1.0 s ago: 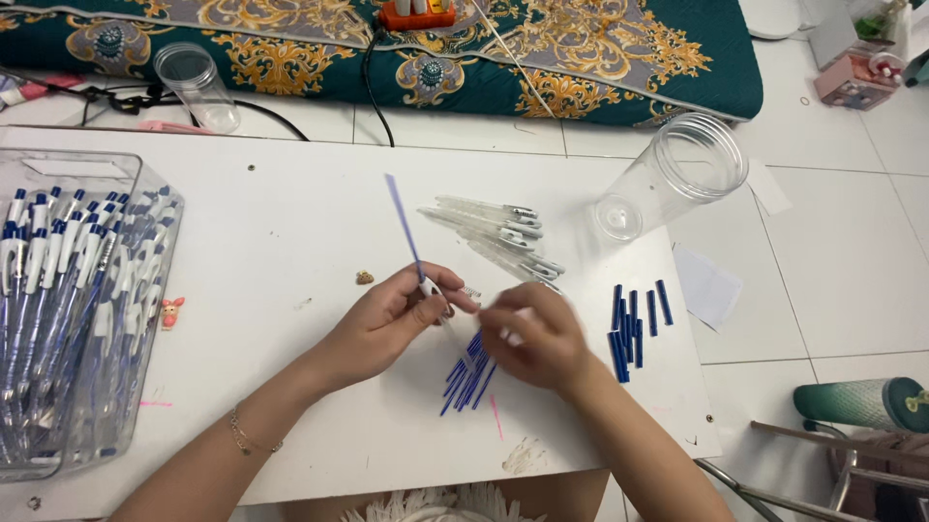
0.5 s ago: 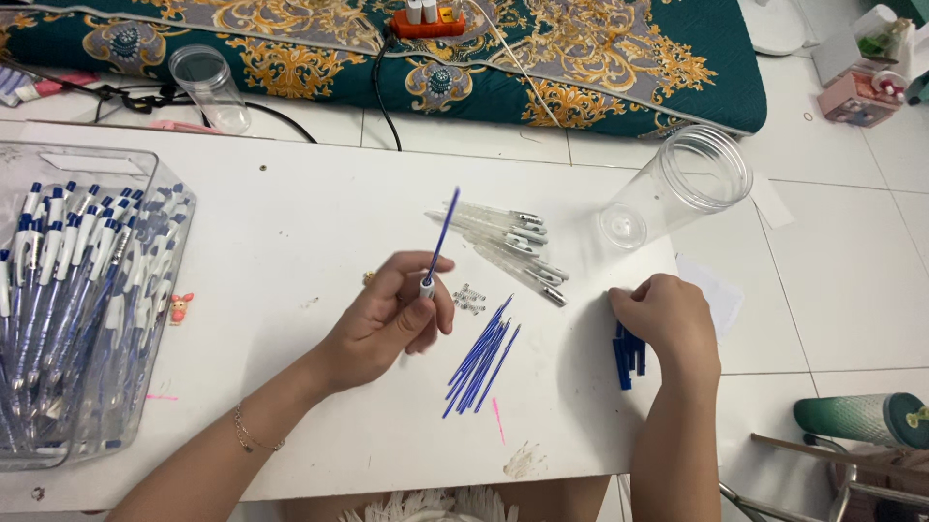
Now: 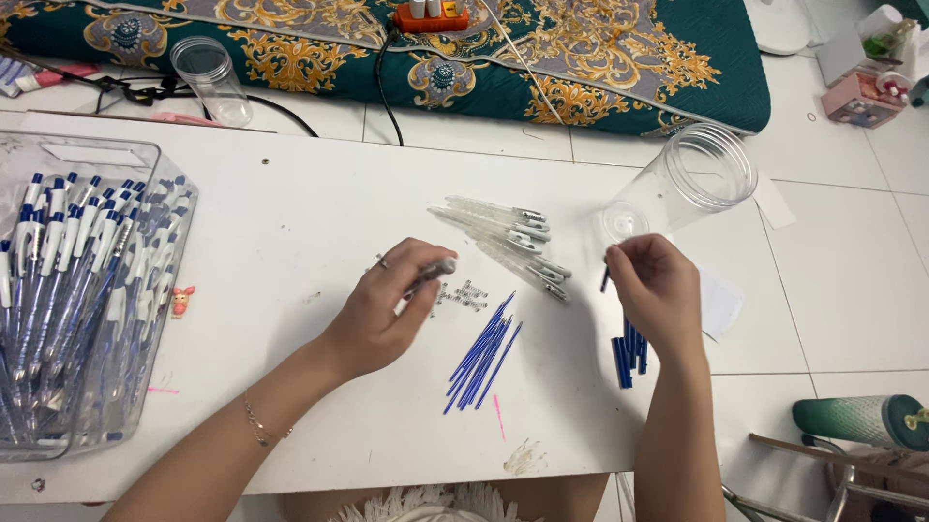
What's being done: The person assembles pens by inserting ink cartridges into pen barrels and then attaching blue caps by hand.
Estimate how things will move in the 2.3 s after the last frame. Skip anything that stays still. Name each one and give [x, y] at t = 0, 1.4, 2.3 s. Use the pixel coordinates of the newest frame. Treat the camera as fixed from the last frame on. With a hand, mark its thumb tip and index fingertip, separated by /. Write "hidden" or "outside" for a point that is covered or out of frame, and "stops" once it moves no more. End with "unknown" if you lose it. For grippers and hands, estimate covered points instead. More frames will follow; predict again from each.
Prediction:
blue pen cap: [605, 274] [490, 282] hidden
left hand: [429, 281]/[453, 264] [436, 271]/[430, 286] [442, 274]/[432, 289]
right hand: [614, 257]/[616, 249] [516, 288]/[512, 295] [495, 292]/[492, 279]

